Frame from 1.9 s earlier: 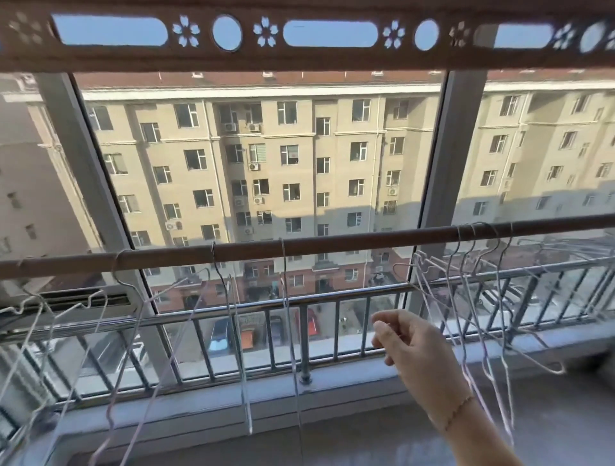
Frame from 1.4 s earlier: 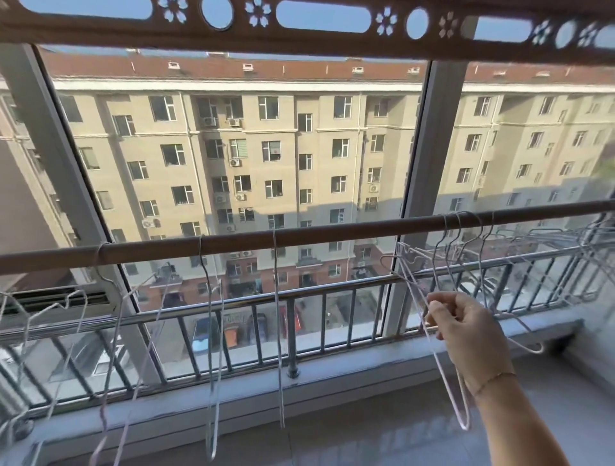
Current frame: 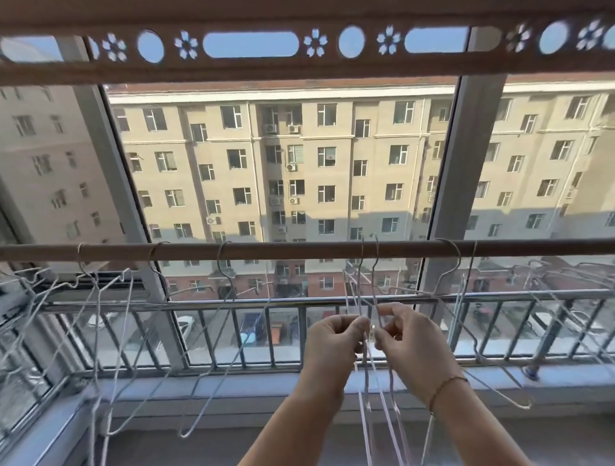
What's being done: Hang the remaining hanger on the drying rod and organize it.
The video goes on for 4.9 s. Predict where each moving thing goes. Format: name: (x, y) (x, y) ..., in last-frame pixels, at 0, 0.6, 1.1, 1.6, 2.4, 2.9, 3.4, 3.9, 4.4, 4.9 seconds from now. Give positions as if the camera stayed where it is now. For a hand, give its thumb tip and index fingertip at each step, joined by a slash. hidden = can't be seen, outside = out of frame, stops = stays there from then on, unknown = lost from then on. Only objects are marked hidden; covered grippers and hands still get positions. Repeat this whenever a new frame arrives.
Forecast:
pink wire hanger: (362, 351) (290, 350) (288, 342) (291, 346) (291, 346) (291, 346) (291, 346) (291, 346) hidden hidden
pink wire hanger: (382, 351) (344, 349) (347, 343) (384, 338) stops
pale pink wire hanger: (452, 322) (452, 322) (452, 322) (452, 322) (458, 342) (442, 343) (419, 348) (409, 330) stops
white wire hanger: (455, 331) (455, 331) (455, 331) (455, 331) (475, 356) (472, 352) (509, 349) (508, 353) (514, 342) (514, 342)
white wire hanger: hidden hidden hidden hidden outside outside outside outside outside (584, 346)
left hand: (368, 319)/(374, 325) (292, 313)/(301, 320) (290, 314)/(295, 313) (385, 309)/(386, 303) (466, 316)/(483, 316) (451, 313)/(454, 314) (423, 315)/(424, 312) (425, 314)/(409, 308) outside outside
right hand: (372, 323)/(371, 303) (343, 321)/(340, 301) (346, 316)/(347, 300) (463, 304)/(459, 297) (474, 321)/(479, 323) (463, 311)/(460, 311) (498, 310)/(498, 310) (505, 313)/(500, 309) outside outside

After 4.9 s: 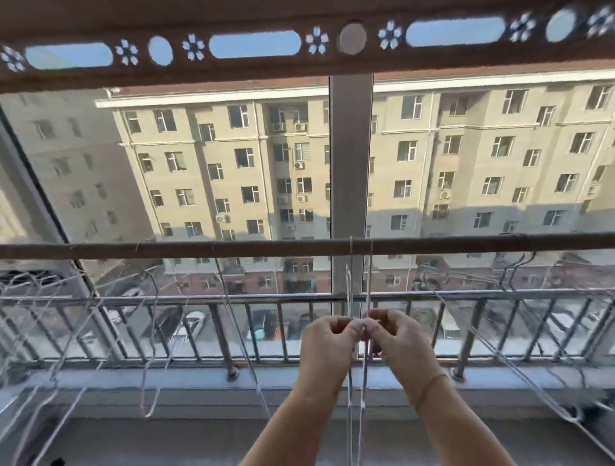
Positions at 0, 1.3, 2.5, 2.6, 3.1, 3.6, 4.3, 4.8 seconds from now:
white wire hanger: (351, 346) (280, 344) stops
pale pink wire hanger: (367, 346) (350, 346) (437, 325) (430, 330) (414, 323) (400, 332) stops
white wire hanger: hidden (515, 332) (518, 342) (509, 341) (500, 349) (466, 340) stops
pale pink wire hanger: hidden hidden hidden hidden hidden outside outside (607, 337)
left hand: (362, 316)/(371, 325) (335, 286)/(319, 269) (442, 310)/(447, 306) (436, 312)/(440, 310) (431, 306)/(413, 304) outside outside outside
right hand: (364, 319)/(361, 316) (408, 313)/(403, 308) (529, 321)/(529, 326) (524, 321)/(523, 326) (528, 321)/(523, 331) outside outside outside

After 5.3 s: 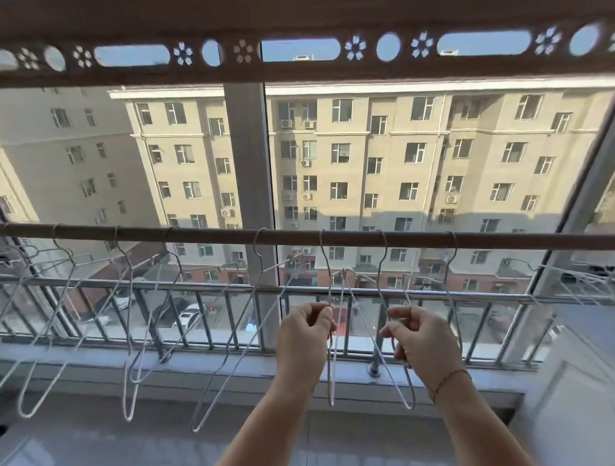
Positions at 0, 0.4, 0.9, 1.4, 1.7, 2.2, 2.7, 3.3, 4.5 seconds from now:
pale pink wire hanger: (332, 322) (326, 307) (326, 307) (326, 307) (326, 307) (326, 307) (326, 307) hidden hidden
white wire hanger: (450, 303) (450, 320) (467, 316) stops
pink wire hanger: hidden hidden outside outside (548, 338) (481, 337) (496, 341) (471, 309) (471, 309)
white wire hanger: hidden hidden outside outside outside (594, 324) outside outside outside
left hand: (328, 305)/(336, 306) (346, 288)/(346, 282) (604, 316)/outside outside (565, 302)/(591, 314) (518, 300)/(537, 309) (550, 302)/(569, 316) (604, 288)/(560, 273) outside
right hand: (392, 320)/(385, 312) (448, 321)/(446, 309) outside outside outside (590, 319)/(577, 304) outside/(611, 303) outside outside

